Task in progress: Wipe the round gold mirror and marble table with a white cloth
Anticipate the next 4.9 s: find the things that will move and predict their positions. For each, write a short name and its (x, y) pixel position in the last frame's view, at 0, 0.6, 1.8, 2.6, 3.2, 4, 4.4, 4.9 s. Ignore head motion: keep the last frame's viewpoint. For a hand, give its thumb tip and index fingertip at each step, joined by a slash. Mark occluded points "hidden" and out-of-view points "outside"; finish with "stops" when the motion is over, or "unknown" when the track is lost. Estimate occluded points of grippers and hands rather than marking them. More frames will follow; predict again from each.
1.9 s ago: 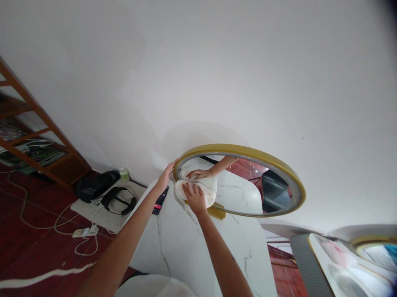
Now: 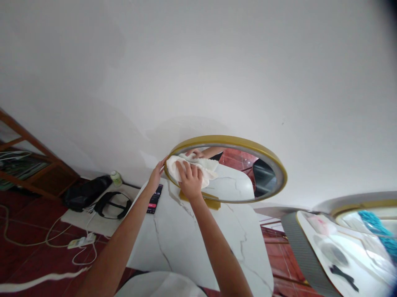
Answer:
white cloth: (188, 172) (211, 222) (195, 199) (196, 196) (222, 201) (205, 201) (248, 230) (282, 208)
left hand: (161, 162)/(168, 158) (163, 170)/(165, 164) (180, 188)/(186, 188) (180, 190)/(185, 188) (179, 190)/(185, 187) (174, 191)/(175, 189) (233, 181)/(234, 166) (294, 180)/(311, 169)
right hand: (181, 176)/(177, 163) (202, 215)/(202, 205) unknown

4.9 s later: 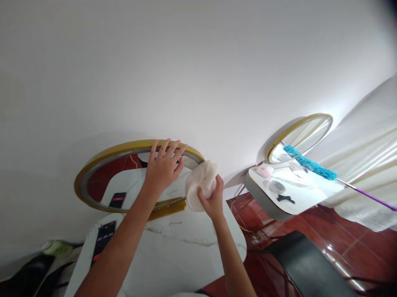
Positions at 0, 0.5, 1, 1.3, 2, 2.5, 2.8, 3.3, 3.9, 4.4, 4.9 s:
white cloth: (202, 184) (201, 197) (199, 176) (201, 193) (198, 174) (200, 195) (198, 171) (204, 174) (200, 170) (199, 171) (202, 181)
right hand: (201, 189)/(215, 174) (197, 200)/(198, 185) (196, 185)/(202, 168) (197, 196)/(200, 182) (196, 184)/(199, 169) (196, 200)/(196, 186) (196, 180)/(196, 166) (206, 176)/(207, 161) (198, 174)/(199, 158) (198, 174)/(200, 157) (197, 185)/(200, 171)

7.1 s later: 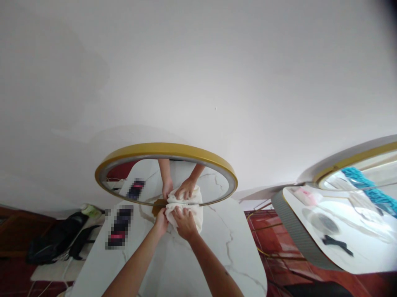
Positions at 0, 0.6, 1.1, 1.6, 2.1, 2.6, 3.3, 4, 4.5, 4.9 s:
white cloth: (185, 217) (196, 219) (192, 219) (180, 205) (168, 198) (172, 204) (185, 209) (196, 186) (190, 214) (169, 193)
left hand: (168, 205)/(172, 207) (165, 208)/(168, 206) (150, 208)/(150, 203) (144, 207)/(142, 198) (148, 207)/(144, 198) unknown
right hand: (179, 225)/(172, 211) (190, 229)/(184, 211) (187, 228)/(181, 210) (173, 218)/(169, 198) (165, 209)/(153, 195) (171, 213)/(160, 201) (184, 217)/(173, 204) (190, 197)/(188, 185) (191, 221)/(181, 205) (167, 207)/(157, 193)

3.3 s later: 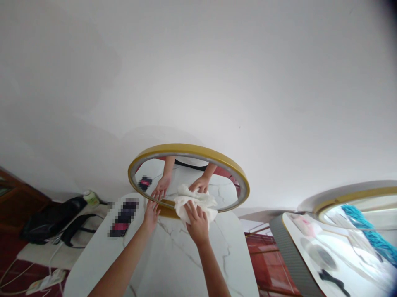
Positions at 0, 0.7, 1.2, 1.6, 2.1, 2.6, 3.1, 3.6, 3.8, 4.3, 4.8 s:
white cloth: (195, 210) (219, 188) (198, 217) (191, 191) (180, 207) (189, 218) (200, 196) (193, 228) (193, 218) (201, 202) (198, 227)
right hand: (193, 218)/(185, 204) (211, 198)/(214, 185) (197, 224)/(191, 207) (187, 203)/(183, 188) (177, 212)/(169, 200) (187, 227)/(178, 210) (194, 207)/(191, 191) (191, 233)/(184, 215) (192, 227)/(184, 209) (196, 211)/(194, 195) (197, 231)/(193, 213)

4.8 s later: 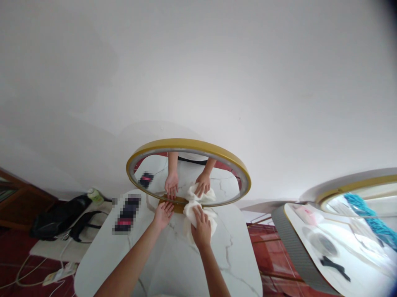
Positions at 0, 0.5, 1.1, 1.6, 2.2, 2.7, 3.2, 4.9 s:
white cloth: (200, 220) (232, 204) (206, 216) (223, 204) (205, 246) (200, 253) (200, 242) (202, 230)
left hand: (166, 202)/(170, 201) (167, 204)/(170, 200) (168, 203)/(170, 200) (167, 206)/(170, 203) (158, 225)/(161, 223) (152, 251)/(160, 237) (162, 221)/(167, 210) (162, 222)/(168, 210)
right hand: (199, 224)/(194, 207) (229, 204)/(238, 197) (204, 217)/(206, 203) (220, 205)/(227, 195) (202, 246)/(196, 227) (193, 249)/(195, 235) (199, 241)/(204, 233) (200, 233)/(203, 220)

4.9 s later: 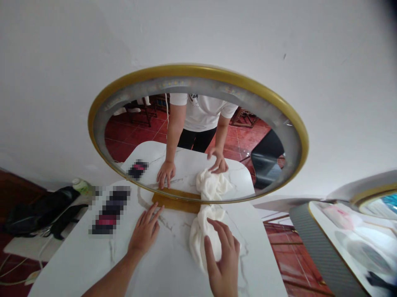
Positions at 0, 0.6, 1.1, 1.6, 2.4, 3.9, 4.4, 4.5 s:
white cloth: (210, 237) (210, 237) (210, 237) (216, 234) (218, 232) (212, 234) (208, 237) (200, 234)
right hand: (208, 243)/(211, 222) (199, 204)/(197, 205) (190, 260)/(191, 241) (208, 223)/(214, 209) (207, 222)/(212, 207) (202, 227)/(206, 211) (197, 231)/(203, 214) (188, 231)/(194, 213)

